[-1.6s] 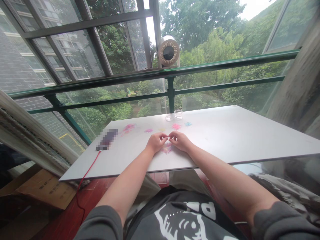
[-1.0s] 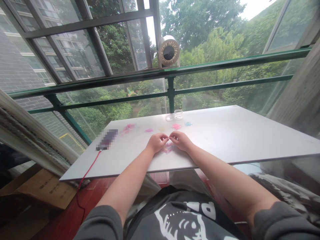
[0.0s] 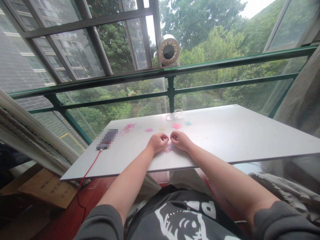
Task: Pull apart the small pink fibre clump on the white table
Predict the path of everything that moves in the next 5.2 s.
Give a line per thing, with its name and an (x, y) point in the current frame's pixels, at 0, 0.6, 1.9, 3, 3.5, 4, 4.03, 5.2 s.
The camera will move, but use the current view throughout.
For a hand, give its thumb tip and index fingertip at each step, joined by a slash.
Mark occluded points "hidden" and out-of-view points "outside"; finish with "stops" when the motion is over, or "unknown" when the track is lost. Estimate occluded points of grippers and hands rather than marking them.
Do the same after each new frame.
right hand: (173, 140)/(172, 140) (173, 138)/(172, 139) (176, 134)/(175, 135) (177, 134)/(175, 134) (172, 141)/(170, 141) (174, 137)/(172, 137) (174, 136)/(173, 136) (173, 140)/(172, 140)

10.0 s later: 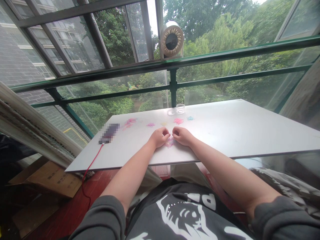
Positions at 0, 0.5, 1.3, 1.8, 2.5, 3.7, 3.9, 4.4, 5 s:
right hand: (174, 135)/(174, 136) (175, 135)/(175, 136) (175, 135)/(175, 136) (175, 134)/(175, 135) (175, 133)/(174, 134) (198, 119)/(195, 117) (192, 123)/(190, 123) (177, 138)/(176, 139) (170, 136)/(172, 136)

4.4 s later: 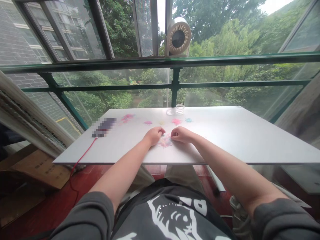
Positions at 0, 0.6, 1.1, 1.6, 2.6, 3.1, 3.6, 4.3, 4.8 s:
right hand: (174, 139)/(172, 139) (167, 136)/(168, 136) (165, 130)/(167, 132) (165, 132)/(166, 133) (167, 131)/(168, 132) (166, 132)/(166, 133) (166, 132)/(167, 133) (166, 132)/(168, 133) (165, 132)/(166, 130)

